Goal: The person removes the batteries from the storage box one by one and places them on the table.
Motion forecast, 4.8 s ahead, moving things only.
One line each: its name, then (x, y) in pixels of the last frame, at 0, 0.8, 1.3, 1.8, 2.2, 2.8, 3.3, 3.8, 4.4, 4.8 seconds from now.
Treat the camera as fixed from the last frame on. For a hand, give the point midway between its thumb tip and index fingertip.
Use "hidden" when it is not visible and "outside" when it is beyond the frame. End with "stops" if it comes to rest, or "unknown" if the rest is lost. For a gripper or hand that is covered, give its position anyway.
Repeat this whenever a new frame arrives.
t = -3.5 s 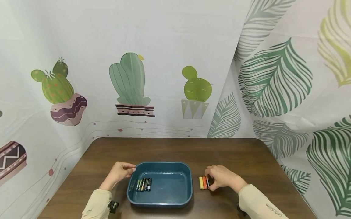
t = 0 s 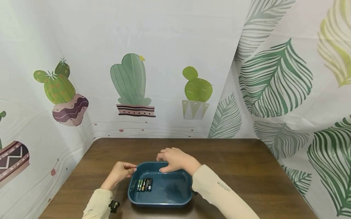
black battery with white end: (150, 184) (150, 184) (150, 184) (150, 184) (150, 184) (150, 184) (151, 181) (153, 175) (159, 168) (166, 167)
right hand: (160, 167) (149, 177) (149, 181) (149, 184) (150, 187) (150, 187) (150, 183) (152, 177) (158, 170) (166, 169)

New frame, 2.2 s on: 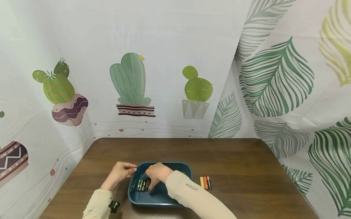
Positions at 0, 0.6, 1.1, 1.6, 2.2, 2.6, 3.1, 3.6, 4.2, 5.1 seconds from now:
black battery with white end: (150, 184) (150, 184) (151, 181) (153, 175) (159, 168) (166, 167) (178, 165) (189, 167) (200, 172) (213, 180)
right hand: (150, 187) (150, 187) (150, 183) (152, 177) (158, 170) (166, 169) (179, 168) (190, 169) (202, 173) (214, 182)

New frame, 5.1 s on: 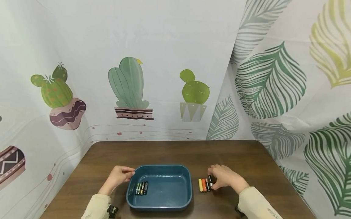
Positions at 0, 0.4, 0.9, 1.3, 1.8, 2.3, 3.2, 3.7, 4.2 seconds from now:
right hand: (212, 183) (213, 186) (211, 186) (212, 186) (210, 183) (197, 172) (165, 167) (153, 174) (146, 182)

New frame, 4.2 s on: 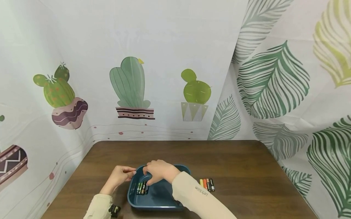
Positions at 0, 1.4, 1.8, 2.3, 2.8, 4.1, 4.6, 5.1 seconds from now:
black battery with pale lettering: (146, 189) (146, 187) (146, 187) (148, 185) (152, 178) (180, 177) (197, 176) (212, 178)
right hand: (147, 182) (146, 191) (146, 189) (146, 185) (150, 180) (180, 178) (197, 178) (213, 181)

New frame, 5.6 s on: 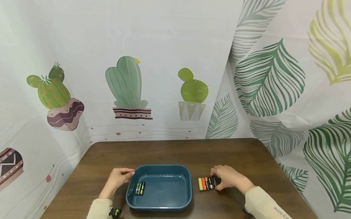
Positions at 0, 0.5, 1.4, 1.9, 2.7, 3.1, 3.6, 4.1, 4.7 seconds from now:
right hand: (215, 184) (213, 185) (213, 185) (208, 178) (186, 170) (172, 167) (159, 170) (147, 177) (142, 185)

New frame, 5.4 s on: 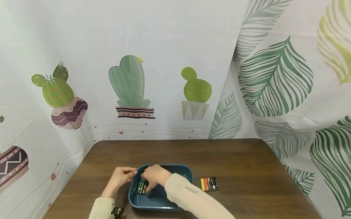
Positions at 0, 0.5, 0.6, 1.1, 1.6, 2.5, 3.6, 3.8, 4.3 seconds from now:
black battery with gold band: (145, 188) (145, 188) (145, 188) (146, 187) (150, 184) (159, 179) (184, 173) (190, 174) (204, 175)
right hand: (146, 189) (144, 190) (144, 190) (146, 189) (149, 187) (159, 181) (185, 176) (190, 177) (206, 178)

